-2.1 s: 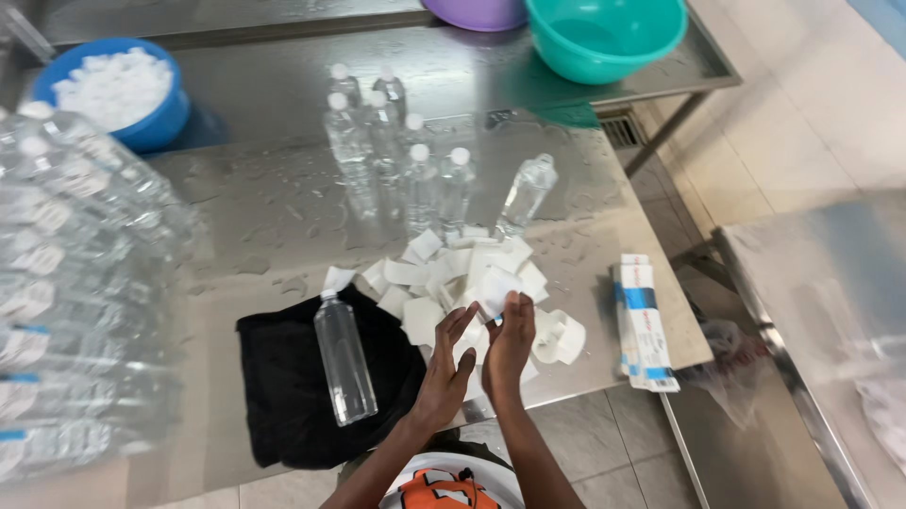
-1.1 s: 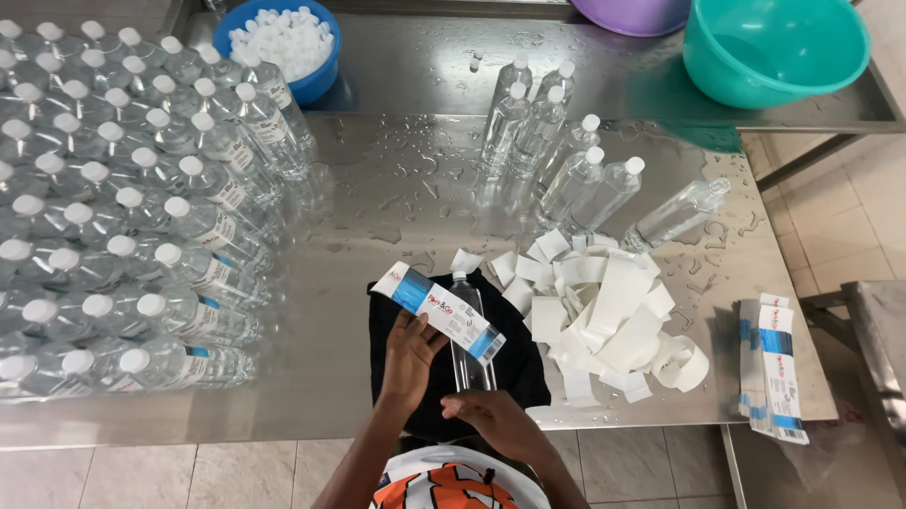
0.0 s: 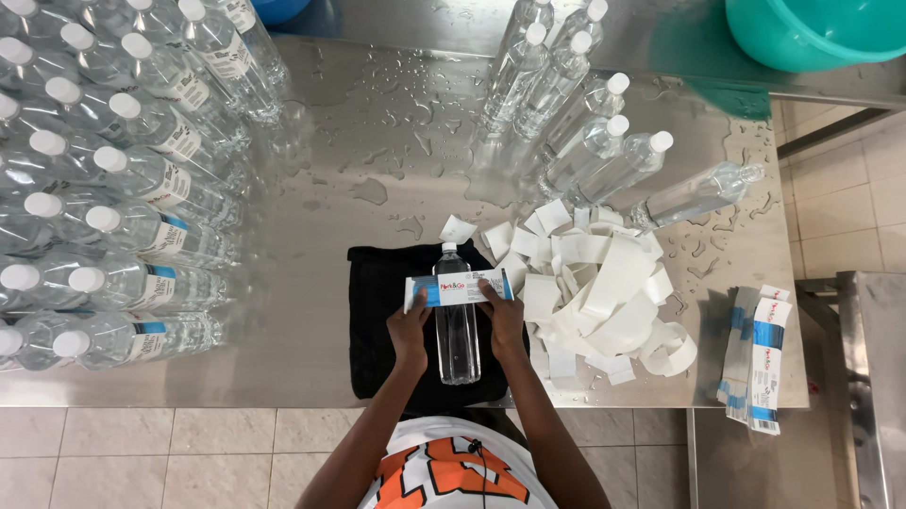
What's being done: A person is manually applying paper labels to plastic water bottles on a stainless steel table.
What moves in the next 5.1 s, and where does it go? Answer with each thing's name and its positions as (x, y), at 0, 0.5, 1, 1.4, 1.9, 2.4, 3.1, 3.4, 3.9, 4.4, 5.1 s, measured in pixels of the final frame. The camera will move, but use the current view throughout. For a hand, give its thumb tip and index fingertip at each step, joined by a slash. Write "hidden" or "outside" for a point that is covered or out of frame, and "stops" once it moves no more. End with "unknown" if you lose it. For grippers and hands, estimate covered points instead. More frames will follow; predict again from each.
clear plastic water bottle: (456, 318) (456, 318) (454, 319) (453, 315) (442, 301) (441, 311) (441, 319) (441, 316) (446, 324) (423, 304) (198, 94)
blue and white label: (457, 288) (458, 282) (459, 282) (453, 285) (444, 318) (439, 341) (438, 356) (441, 356) (454, 360) (415, 331) (190, 102)
left hand: (427, 296)/(423, 297) (429, 285)/(424, 291) (430, 287)/(423, 288) (429, 290)/(423, 288) (432, 292)/(432, 277) (421, 310)/(421, 284) (420, 322)/(411, 287) (398, 345)/(402, 340) (408, 317)/(436, 286) (331, 319)/(358, 276) (241, 380)/(249, 350)
right hand: (480, 285)/(483, 287) (478, 278)/(481, 281) (474, 279)/(480, 281) (468, 280)/(471, 279) (475, 264)/(464, 262) (471, 289)/(484, 269) (491, 292)/(441, 269) (474, 302)/(458, 286) (416, 337)/(443, 292) (411, 328)/(437, 285) (216, 140)/(265, 87)

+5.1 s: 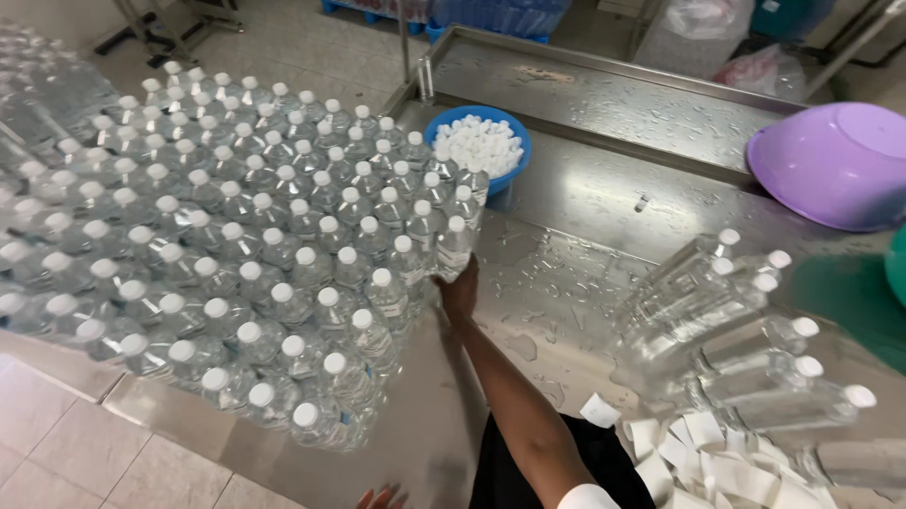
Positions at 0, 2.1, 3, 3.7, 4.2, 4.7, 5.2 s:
clear plastic water bottle: (750, 382) (562, 458) (588, 498) stops
blue and white label: hidden outside (625, 488) outside outside outside outside
left hand: (365, 495)/(381, 465) (583, 463)/(534, 435) (595, 483)/(607, 482) outside outside outside outside
right hand: (429, 277)/(477, 250) outside outside outside outside outside outside

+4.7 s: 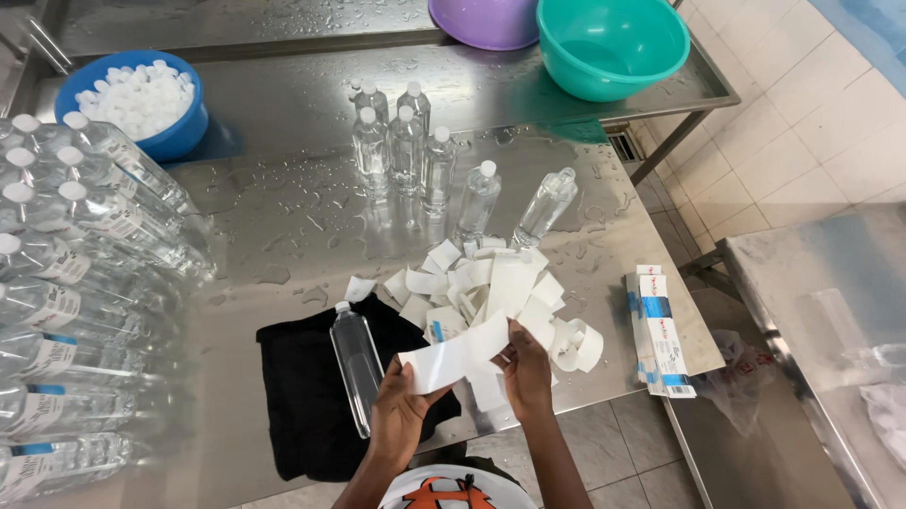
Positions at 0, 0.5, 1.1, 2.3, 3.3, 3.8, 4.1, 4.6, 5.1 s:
blue and white label: (450, 359) (457, 372) (413, 383) (384, 392) (464, 319) (337, 354) (344, 370) (361, 342) (359, 337)
white backing paper strip: (484, 339) (496, 333) (518, 301) (528, 324) stops
left hand: (412, 377)/(420, 392) (433, 386)/(443, 371) (377, 387)/(388, 378) (359, 368)/(375, 370) (433, 353)/(423, 324) (313, 377)/(329, 364) (316, 383)/(329, 380) (331, 362)/(329, 359) (326, 350)/(325, 355)
right hand: (513, 338)/(499, 329) (513, 338)/(502, 355) (544, 272)/(549, 270) (384, 392)/(385, 386) (429, 340)/(422, 311) (379, 383)/(368, 387) (376, 366)/(377, 364) (376, 331)/(384, 333) (376, 325)/(385, 329)

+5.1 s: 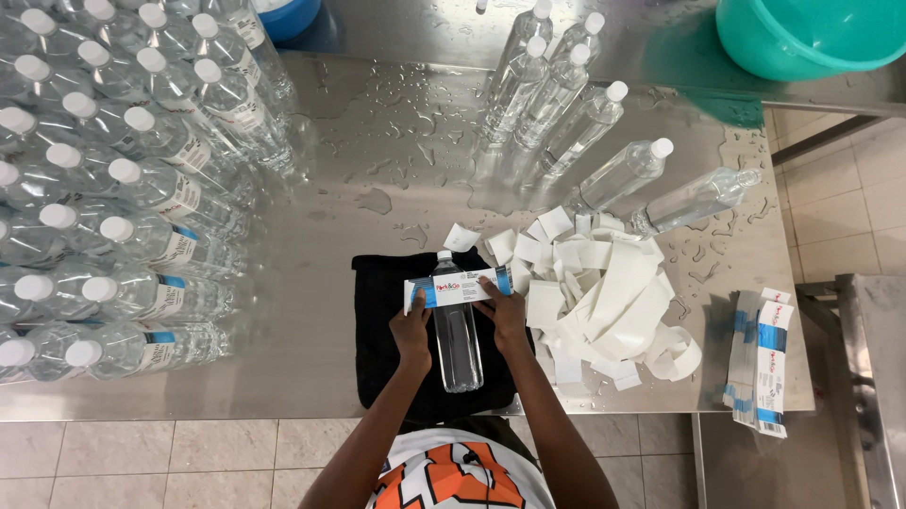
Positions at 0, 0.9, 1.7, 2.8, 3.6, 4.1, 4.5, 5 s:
clear plastic water bottle: (456, 325) (452, 321) (443, 317) (453, 328) (447, 319) (308, 249) (189, 153) hidden
blue and white label: (457, 288) (452, 290) (442, 344) (458, 367) (441, 342) (287, 263) (160, 164) hidden
left hand: (425, 295)/(416, 295) (423, 295)/(420, 293) (424, 312)/(423, 282) (425, 360)/(416, 318) (421, 291)/(460, 282) (261, 381)/(271, 356) (272, 379)/(291, 363) (361, 287)/(376, 311)
right hand: (480, 282)/(483, 286) (466, 285)/(467, 291) (467, 280)/(475, 263) (517, 286)/(468, 264) (421, 333)/(460, 292) (302, 281)/(346, 236) (203, 192)/(263, 138) (515, 376)/(516, 355)

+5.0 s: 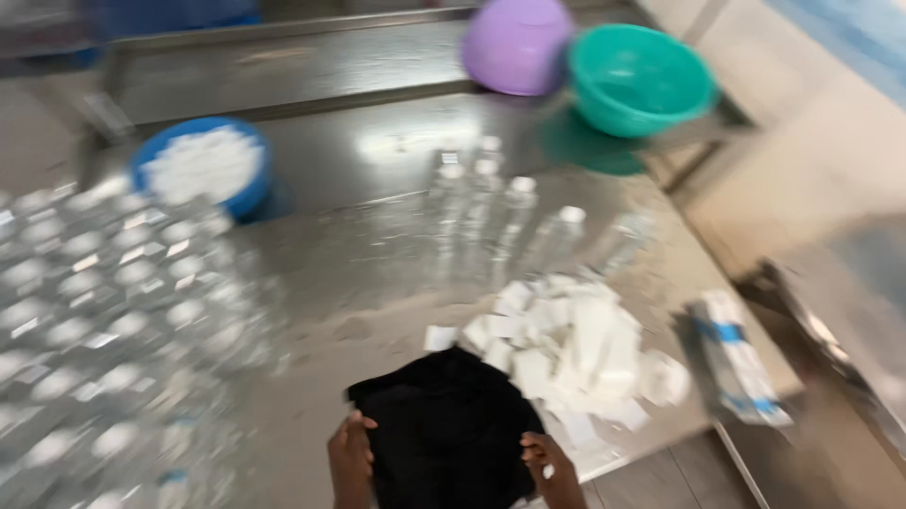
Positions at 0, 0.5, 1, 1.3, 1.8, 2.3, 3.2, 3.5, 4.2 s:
clear plastic water bottle: (552, 243) (552, 243) (511, 251) (428, 320) (422, 428) (449, 437) (444, 429) stops
blue and white label: (733, 353) (733, 353) (732, 342) (731, 343) (721, 340) (541, 393) (428, 445) (433, 455) (510, 428)
left hand: (358, 417)/(378, 437) (584, 253)/(535, 206) (536, 255)/(506, 232) (444, 309)/(414, 298) (438, 394)/(420, 413) (452, 398)/(455, 375) (418, 457)/(427, 445) (432, 456)/(440, 451) (517, 448)/(516, 444)
right hand: (530, 457)/(523, 435) (704, 490)/(698, 479) (734, 378)/(742, 367) (745, 381)/(744, 368) (731, 370)/(738, 363) (586, 413)/(575, 397) (439, 475)/(438, 438) (448, 486)/(446, 450) (568, 403)/(559, 417)

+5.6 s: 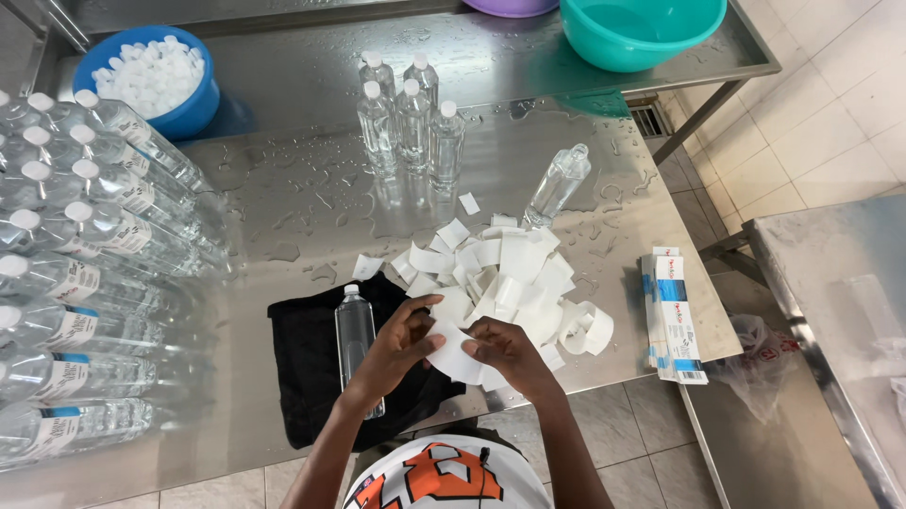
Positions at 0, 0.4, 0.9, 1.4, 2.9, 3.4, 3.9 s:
blue and white label: (453, 351) (467, 363) (498, 347) (585, 310) (355, 341) (357, 320) (358, 320)
left hand: (443, 344)/(441, 306) (458, 348)/(463, 337) (460, 302)/(469, 301) (517, 329)/(524, 304) (316, 354)/(317, 349) (318, 324)/(326, 332) (321, 324)/(326, 329)
right hand: (469, 353)/(469, 353) (464, 353)/(459, 350) (514, 352)/(512, 342) (611, 317)/(598, 309) (370, 338)/(385, 338) (371, 313)/(384, 316) (372, 315)/(383, 322)

